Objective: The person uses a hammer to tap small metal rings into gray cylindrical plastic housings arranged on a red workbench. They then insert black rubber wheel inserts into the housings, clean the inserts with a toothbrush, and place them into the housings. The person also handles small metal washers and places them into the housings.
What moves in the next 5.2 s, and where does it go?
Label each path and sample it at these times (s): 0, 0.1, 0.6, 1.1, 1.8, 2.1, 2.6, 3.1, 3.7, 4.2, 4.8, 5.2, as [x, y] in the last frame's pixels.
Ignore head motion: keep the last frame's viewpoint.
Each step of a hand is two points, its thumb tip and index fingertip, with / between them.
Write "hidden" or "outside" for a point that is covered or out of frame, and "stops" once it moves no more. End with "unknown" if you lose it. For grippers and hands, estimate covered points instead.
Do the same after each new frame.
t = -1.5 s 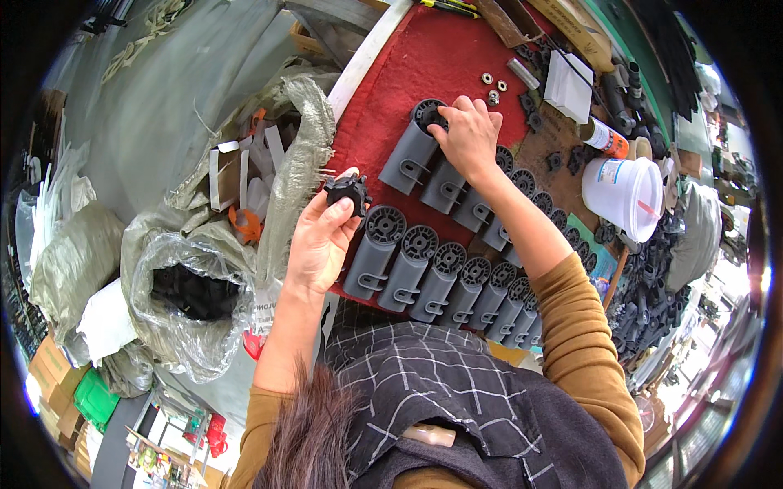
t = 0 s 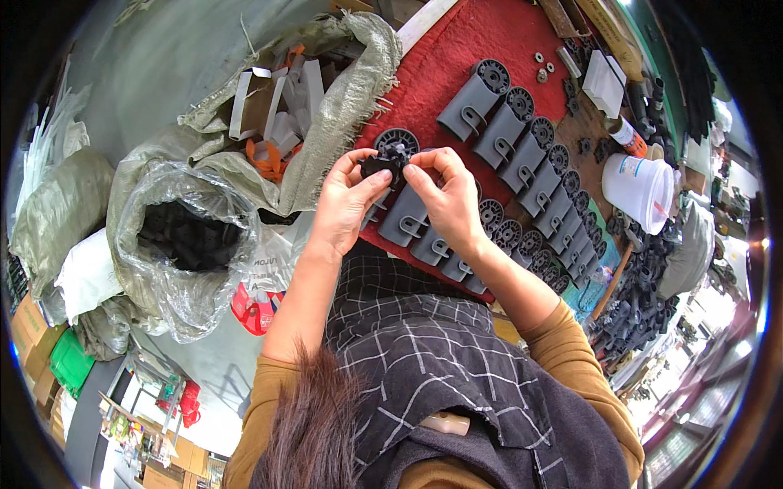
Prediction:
stack of black toothed wheel inserts: [387, 164] [386, 165] [312, 165] [327, 161] [354, 152] [353, 151] [360, 148] [430, 178] [412, 165] [425, 171] hidden hidden
left hand: [386, 173]/[374, 152] [382, 174]/[371, 151] [308, 172]/[296, 152] [323, 169]/[312, 147] [353, 159]/[347, 138] [354, 157]/[349, 136] [361, 155]/[355, 133] [429, 187]/[432, 160] [416, 170]/[419, 150] [430, 178]/[432, 157] [462, 202]/[463, 182] [453, 229]/[474, 217]
right hand: [406, 169]/[410, 165] [408, 169]/[410, 167] [395, 165]/[405, 151] [388, 164]/[398, 144] [437, 182]/[446, 180] [428, 185]/[443, 171] [426, 179]/[438, 161] [443, 191]/[443, 187] [453, 197]/[460, 206] [452, 200]/[467, 187] [484, 222]/[485, 223] [477, 239]/[480, 220]

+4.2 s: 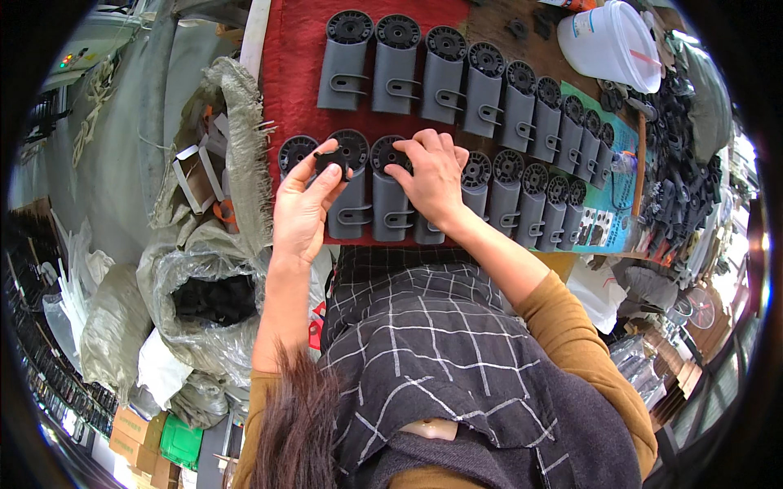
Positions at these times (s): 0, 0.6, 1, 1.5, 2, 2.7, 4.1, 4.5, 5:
stack of black toothed wheel inserts: hidden hidden hidden outside outside [465, 4] [524, 46] [573, 51] [609, 121]
left hand: [337, 168]/[334, 144] [391, 168]/[386, 146] [409, 194]/[426, 170] [455, 187]/[478, 171] [465, 12]/outside [455, 12]/outside [513, 64]/[511, 42] [533, 29]/[551, 39] [578, 65]/[580, 93]
right hand: [392, 167]/[399, 146] [444, 169]/[449, 168] [444, 190]/[437, 170] [503, 204]/[508, 176] [519, 48]/[523, 43] [514, 27]/[526, 26] [516, 28]/[525, 27] [552, 69]/[574, 55] [571, 136]/[599, 93]

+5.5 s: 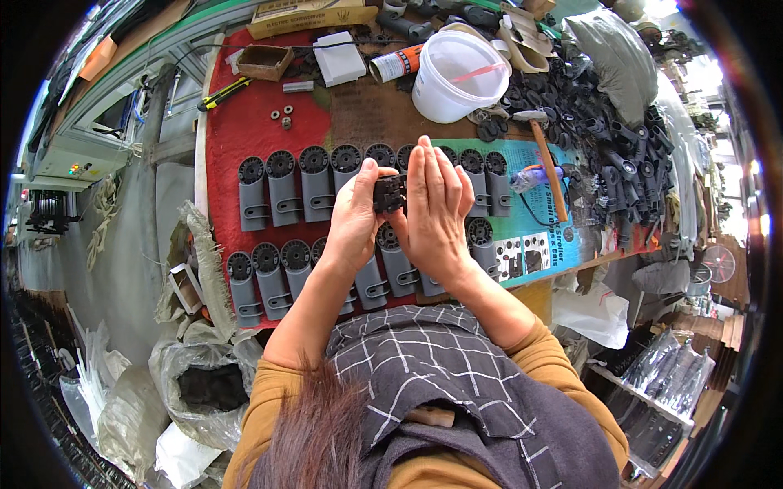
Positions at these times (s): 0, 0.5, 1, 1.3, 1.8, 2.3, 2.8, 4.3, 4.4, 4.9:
stack of black toothed wheel inserts: [389, 193] [396, 196] [402, 198] [388, 196] [385, 182] [412, 126] [425, 137] [388, 132] [392, 134] [393, 123]
pink toothbrush: [476, 73] [476, 73] [476, 73] [457, 80] [452, 84] [465, 139] [465, 135] [412, 156] [419, 137] [412, 147]
left hand: [365, 160]/[397, 171] [367, 167]/[395, 180] [393, 222]/[390, 191] [386, 223]/[374, 198] [381, 206]/[368, 184] [413, 144]/[401, 120] [423, 157]/[406, 131] [347, 132]/[385, 148] [351, 131]/[387, 150] [354, 121]/[387, 143]
right hand: [396, 207]/[411, 151] [393, 225]/[395, 175] [422, 198]/[415, 147] [460, 81]/[464, 80] [458, 83]/[464, 83] [498, 172]/[487, 149] [478, 191]/[480, 158] [431, 183]/[432, 156] [436, 176]/[438, 152] [437, 182]/[438, 159]

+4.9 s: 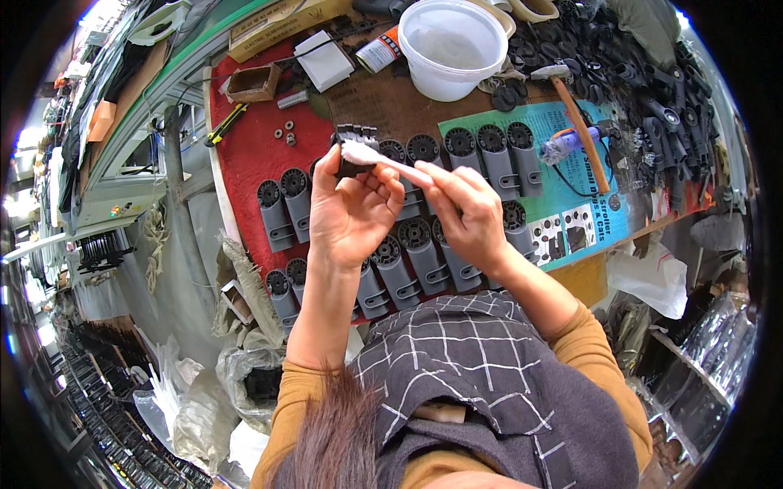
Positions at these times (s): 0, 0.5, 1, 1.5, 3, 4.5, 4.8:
stack of black toothed wheel inserts: [356, 147] [348, 145] [347, 138] [350, 181] [320, 270] [358, 255] [390, 253]
pink toothbrush: [389, 163] [393, 157] [389, 175] [460, 61] [416, 49] hidden hidden
left hand: [326, 147]/[368, 159] [325, 146]/[359, 147] [326, 145]/[357, 154] [345, 191]/[348, 183] [317, 281]/[312, 266] [358, 260]/[359, 241] [382, 260]/[383, 246]
right hand: [433, 188]/[430, 162] [429, 184]/[424, 157] [442, 183]/[427, 158] [481, 52]/[488, 44] [398, 254]/[391, 238] [415, 242]/[411, 227] [411, 253]/[413, 251]

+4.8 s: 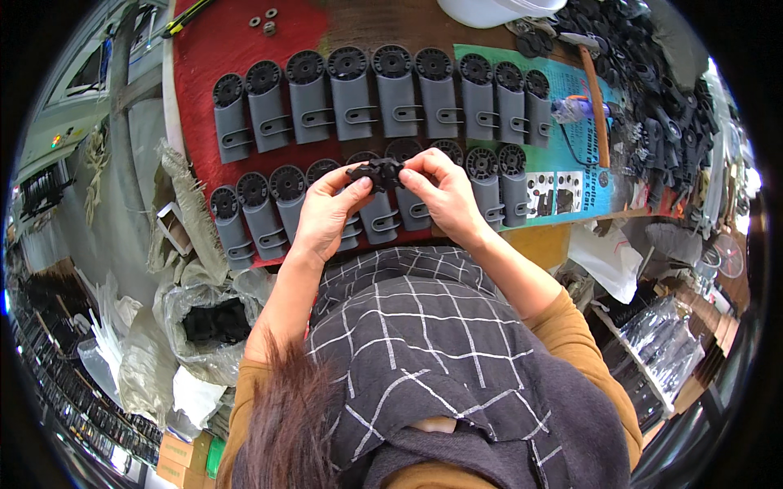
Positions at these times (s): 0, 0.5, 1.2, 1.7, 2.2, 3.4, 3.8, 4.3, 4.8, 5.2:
stack of black toothed wheel inserts: [377, 175] [377, 167] [373, 158] [382, 154] [417, 169] hidden hidden hidden hidden hidden
left hand: [366, 182]/[368, 166] [384, 171]/[383, 163] [378, 162]/[376, 153] [388, 161]/[387, 151] [417, 176]/[415, 157] [376, 166]/[372, 153] [363, 165]/[361, 152] stops
right hand: [404, 178]/[406, 176] [462, 162]/[462, 158] [445, 167]/[446, 151] [445, 168]/[444, 152] [433, 178]/[434, 170] [485, 200]/[479, 166] [502, 196]/[496, 171] [486, 183]/[489, 165] [483, 176]/[481, 158] [439, 173]/[444, 154]

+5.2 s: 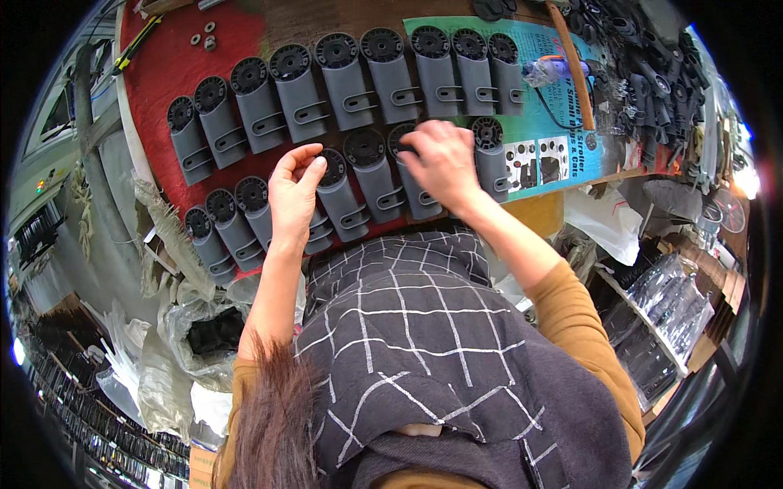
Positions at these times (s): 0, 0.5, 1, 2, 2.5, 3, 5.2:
small gray cloth rag: hidden hidden hidden outside outside [610, 115] [624, 34]
left hand: [324, 159]/[320, 146] [314, 163]/[313, 151] [324, 155]/[320, 143] [327, 139]/[324, 128] [398, 100]/[393, 89] [556, 76]/[558, 77] [611, 23]/[603, 24]
right hand: [406, 158]/[408, 137] [464, 148]/[489, 140] [475, 153]/[485, 136] [494, 103]/[501, 88] outside [583, 115]/[560, 91] [638, 87]/[635, 75]

